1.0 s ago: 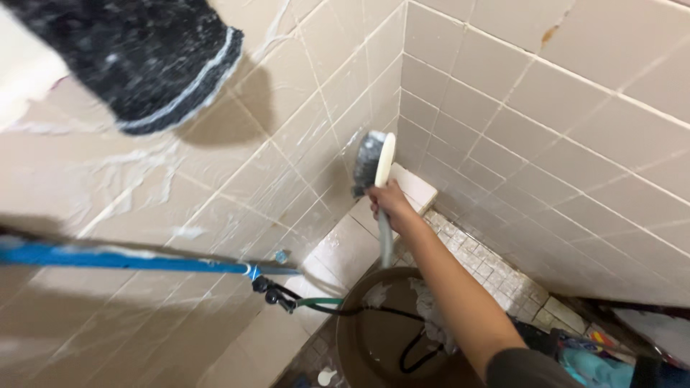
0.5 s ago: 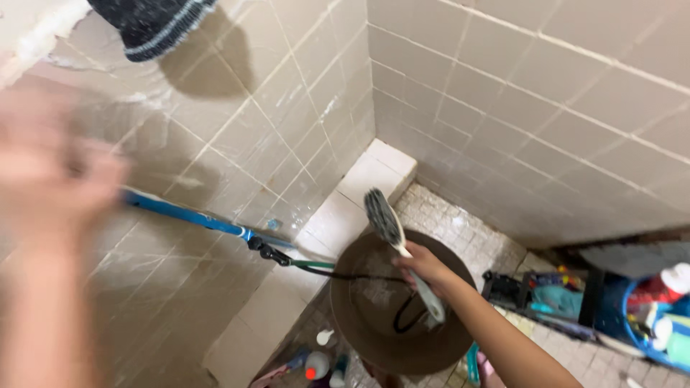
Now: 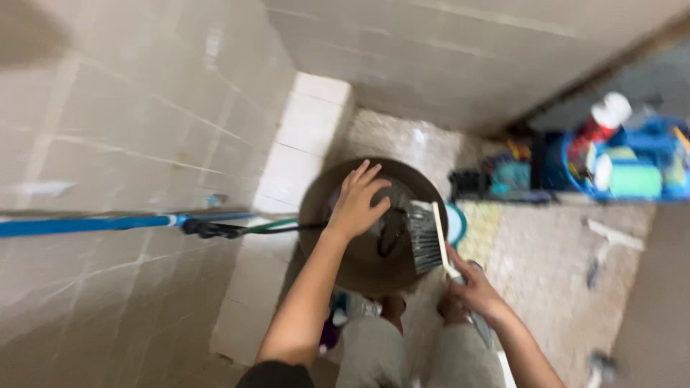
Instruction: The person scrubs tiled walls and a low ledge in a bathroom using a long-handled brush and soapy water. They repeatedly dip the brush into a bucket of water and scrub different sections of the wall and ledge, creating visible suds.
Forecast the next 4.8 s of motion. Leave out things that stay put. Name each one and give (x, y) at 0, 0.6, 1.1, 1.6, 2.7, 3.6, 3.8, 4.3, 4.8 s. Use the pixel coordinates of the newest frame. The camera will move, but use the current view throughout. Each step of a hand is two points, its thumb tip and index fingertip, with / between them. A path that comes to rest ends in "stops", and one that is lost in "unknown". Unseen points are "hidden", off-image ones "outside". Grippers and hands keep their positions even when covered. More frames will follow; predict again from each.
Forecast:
white long-handled scrub brush with grey bristles: (444, 263) (454, 283) (435, 247) (449, 246) (188, 128) (196, 19) (199, 98) (202, 106) (218, 72)
left hand: (386, 202)/(385, 187) (409, 242)/(409, 232) (401, 230)/(402, 220) (401, 224)/(403, 213) (186, 198)/(187, 203) stops
right hand: (450, 289)/(444, 244) (459, 299)/(461, 280) (439, 260)/(440, 256) (455, 272)/(462, 262) (204, 166)/(213, 144) (202, 71)/(214, 54) (208, 134)/(218, 118) (212, 140)/(220, 124) (223, 113)/(230, 97)

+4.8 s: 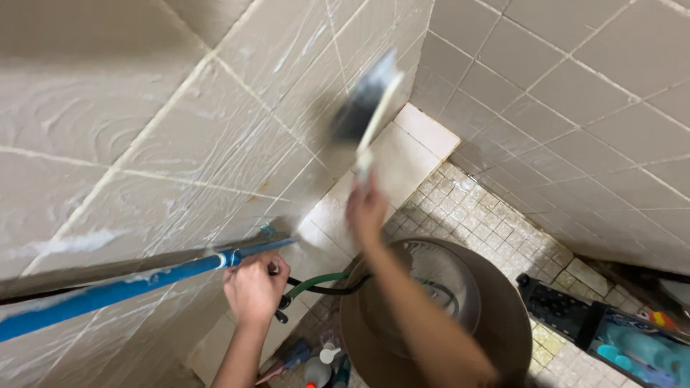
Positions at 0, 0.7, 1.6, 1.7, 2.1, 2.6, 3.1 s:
white long-handled scrub brush with grey bristles: (365, 138) (330, 190) (415, 53) (409, 73) (410, 73) (408, 91) (403, 80)
right hand: (354, 183)/(363, 164) (335, 227)/(334, 216) (395, 118)/(412, 99) (391, 127)/(407, 112) (396, 128)/(409, 114) (393, 139)/(406, 127) (387, 133)/(399, 119)

